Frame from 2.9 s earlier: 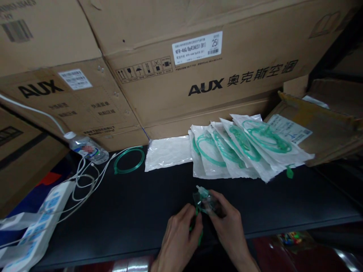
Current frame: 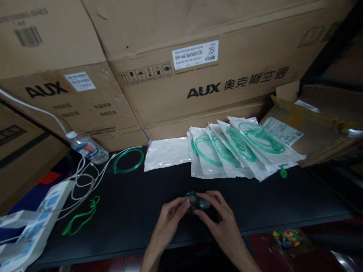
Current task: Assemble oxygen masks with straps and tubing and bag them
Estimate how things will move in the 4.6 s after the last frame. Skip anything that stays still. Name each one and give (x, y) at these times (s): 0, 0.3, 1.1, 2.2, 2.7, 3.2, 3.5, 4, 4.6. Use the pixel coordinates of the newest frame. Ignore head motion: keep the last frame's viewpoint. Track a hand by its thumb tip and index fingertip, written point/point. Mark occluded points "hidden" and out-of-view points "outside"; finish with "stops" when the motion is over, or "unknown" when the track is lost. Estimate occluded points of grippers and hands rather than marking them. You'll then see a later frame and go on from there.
clear green oxygen mask: (196, 202) (197, 204) (199, 208) (201, 211) (203, 208) (202, 208) (202, 209) (203, 207) (203, 212)
small metal nose clip: (188, 202) (188, 204) (191, 208) (194, 210) (196, 204) stops
left hand: (189, 203)/(195, 201) (189, 207)/(195, 203) (193, 209)/(196, 206) (194, 210)/(195, 209) (193, 207)/(194, 210) (194, 208)/(196, 214) (194, 207)/(195, 214) (194, 206)/(195, 212) (192, 208)/(194, 199)
right hand: (197, 210)/(195, 197) (196, 211)/(193, 196) (197, 212)/(194, 203) (197, 213)/(190, 198) (200, 209)/(194, 197) (199, 210)/(192, 197) (199, 210)/(191, 198) (199, 206)/(193, 196) (198, 208)/(192, 204)

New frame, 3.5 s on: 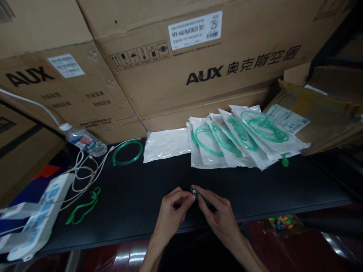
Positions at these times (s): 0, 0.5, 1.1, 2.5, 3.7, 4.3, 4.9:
clear green oxygen mask: (202, 198) (204, 196) (204, 201) (202, 201) (199, 202) (198, 202) (198, 205)
small metal nose clip: (194, 193) (194, 192) (195, 193) (191, 199) (145, 205) (127, 202) (114, 203)
left hand: (194, 196)/(195, 202) (194, 195)/(195, 201) (192, 197)/(194, 189) (190, 205)/(194, 193) (146, 209)/(148, 201) (130, 205)/(130, 200) (118, 203)/(117, 201)
right hand: (199, 199)/(191, 188) (199, 195)/(193, 186) (198, 197)/(192, 194) (195, 205)/(193, 204) (195, 206)/(194, 203) stops

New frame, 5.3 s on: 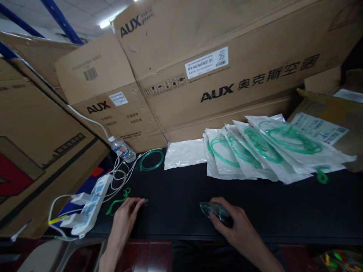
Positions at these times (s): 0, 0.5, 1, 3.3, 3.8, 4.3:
clear green oxygen mask: (214, 211) (212, 210) (210, 207) (164, 183) stops
small metal nose clip: (145, 201) (151, 205) hidden hidden hidden hidden
left hand: (145, 201)/(143, 202) (148, 208)/(149, 202) (142, 207)/(144, 204) unknown
right hand: (211, 214)/(209, 209) (211, 216)/(209, 211) (213, 216)/(211, 211) (300, 218)/(286, 214) (311, 214)/(297, 210) (333, 202)/(318, 201)

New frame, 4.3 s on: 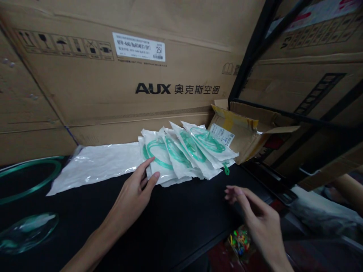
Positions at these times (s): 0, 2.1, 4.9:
white and clear packaging bag: (210, 143) (219, 140) (102, 162)
coiled green oxygen tubing: (208, 140) (209, 132) hidden
left hand: (160, 172)/(154, 160) (132, 157)/(141, 150) (120, 137)/(117, 135)
right hand: (235, 191)/(227, 193) (224, 174)/(214, 164) unknown

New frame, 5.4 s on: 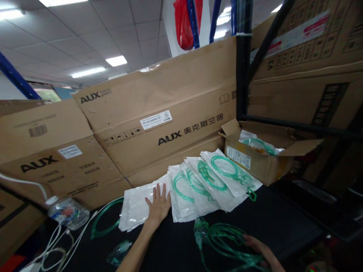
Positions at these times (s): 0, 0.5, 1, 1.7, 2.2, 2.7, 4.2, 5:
coiled green oxygen tubing: hidden hidden (231, 242) (176, 271) outside (148, 268) (161, 258) outside
clear green oxygen mask with strap: hidden hidden (207, 238) (172, 235) (164, 234) (160, 251) (179, 254) (198, 249)
left hand: (169, 194)/(165, 185) (158, 192)/(145, 192) (163, 230)/(160, 210) (158, 258)/(164, 252) (137, 247)/(144, 250) (138, 237)/(147, 235) (157, 240)/(167, 240) (155, 238)/(165, 241)

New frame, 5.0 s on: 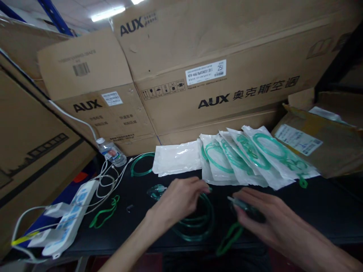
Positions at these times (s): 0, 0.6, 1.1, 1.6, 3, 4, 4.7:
coiled green oxygen tubing: (193, 217) (201, 217) (211, 233) (174, 202) (140, 166) stops
clear green oxygen mask with strap: (245, 210) hidden hidden (204, 238) (227, 219) (216, 199) (213, 202)
left hand: (197, 189)/(207, 195) (188, 203)/(182, 191) (188, 222)/(194, 210) (151, 192)/(155, 181) (159, 192)/(160, 179) (212, 200)/(213, 209) (214, 208)/(214, 211)

